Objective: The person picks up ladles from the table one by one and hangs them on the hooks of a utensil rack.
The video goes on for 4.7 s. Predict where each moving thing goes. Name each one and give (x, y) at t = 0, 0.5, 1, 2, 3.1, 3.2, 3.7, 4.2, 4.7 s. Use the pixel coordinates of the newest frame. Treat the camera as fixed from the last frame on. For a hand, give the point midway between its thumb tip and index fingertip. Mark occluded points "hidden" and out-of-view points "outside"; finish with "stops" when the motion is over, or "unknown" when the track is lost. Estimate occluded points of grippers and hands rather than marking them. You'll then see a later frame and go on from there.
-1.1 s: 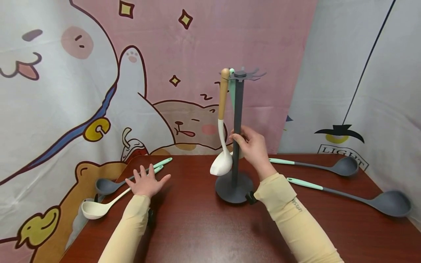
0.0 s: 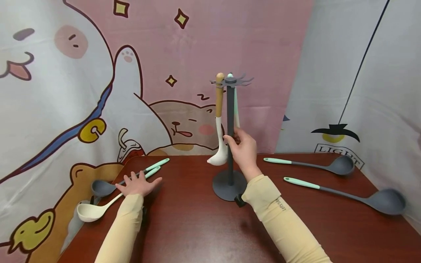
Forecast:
cream ladle with mint handle: (120, 195) (120, 195) (120, 195) (120, 196) (121, 196) (121, 195) (123, 193) (128, 190) (133, 188)
left hand: (152, 176) (147, 179) (145, 182) (134, 186) (133, 186) (133, 186) (135, 187) (141, 184) (147, 181)

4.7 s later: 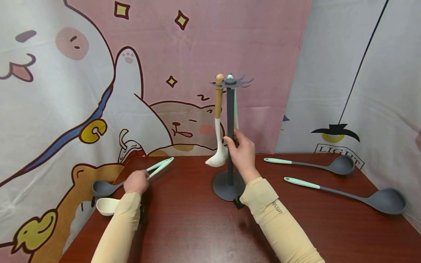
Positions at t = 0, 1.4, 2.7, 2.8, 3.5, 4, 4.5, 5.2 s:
cream ladle with mint handle: (134, 188) (161, 172) (172, 155) (173, 153) (177, 144) (182, 141) (185, 137) (192, 133)
left hand: (148, 181) (167, 171) (177, 153) (177, 151) (182, 142) (186, 138) (189, 135) (196, 131)

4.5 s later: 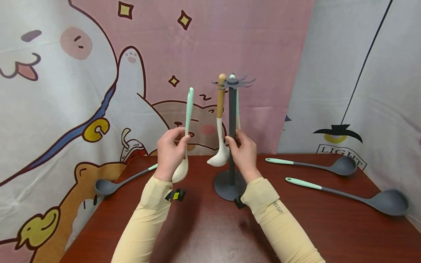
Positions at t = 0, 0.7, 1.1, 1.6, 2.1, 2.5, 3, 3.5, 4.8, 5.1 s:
cream ladle with mint handle: (187, 136) (194, 133) (197, 130) (201, 128) (203, 128) (207, 129) (211, 131) stops
left hand: (191, 134) (198, 130) (202, 127) (205, 126) (208, 126) (212, 127) (215, 130) (216, 131) (212, 132) (211, 134)

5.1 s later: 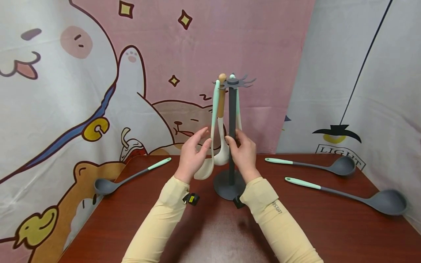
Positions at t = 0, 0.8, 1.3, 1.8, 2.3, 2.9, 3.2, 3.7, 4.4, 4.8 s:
left hand: (211, 134) (210, 143) (200, 147) (190, 151) (180, 153) (171, 155) (163, 157) (157, 158) (148, 164) (146, 169)

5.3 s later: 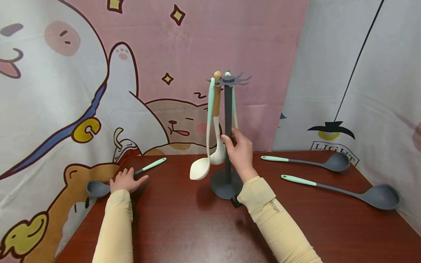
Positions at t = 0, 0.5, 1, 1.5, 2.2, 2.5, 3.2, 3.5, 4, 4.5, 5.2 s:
grey ladle with mint handle: (127, 178) (127, 178) (127, 179) (129, 180) (130, 182) (132, 182) (137, 179) (141, 176) (145, 173) (148, 172) (151, 170)
left hand: (141, 174) (137, 180) (134, 181) (133, 183) (132, 184) (135, 184) (143, 179) (146, 176) (150, 173) (153, 171) (157, 171)

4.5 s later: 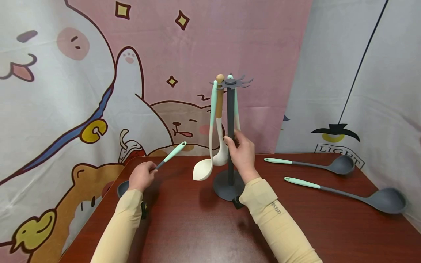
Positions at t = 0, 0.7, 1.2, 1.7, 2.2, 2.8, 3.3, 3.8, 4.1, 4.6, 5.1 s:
grey ladle with mint handle: (152, 172) (156, 171) (159, 170) (163, 169) (169, 168) (175, 164) (184, 158) (195, 152) (201, 149) (210, 145) (213, 142)
left hand: (157, 171) (161, 171) (163, 171) (167, 170) (172, 171) (179, 167) (188, 164) (199, 160) (205, 157) (213, 153) (218, 150)

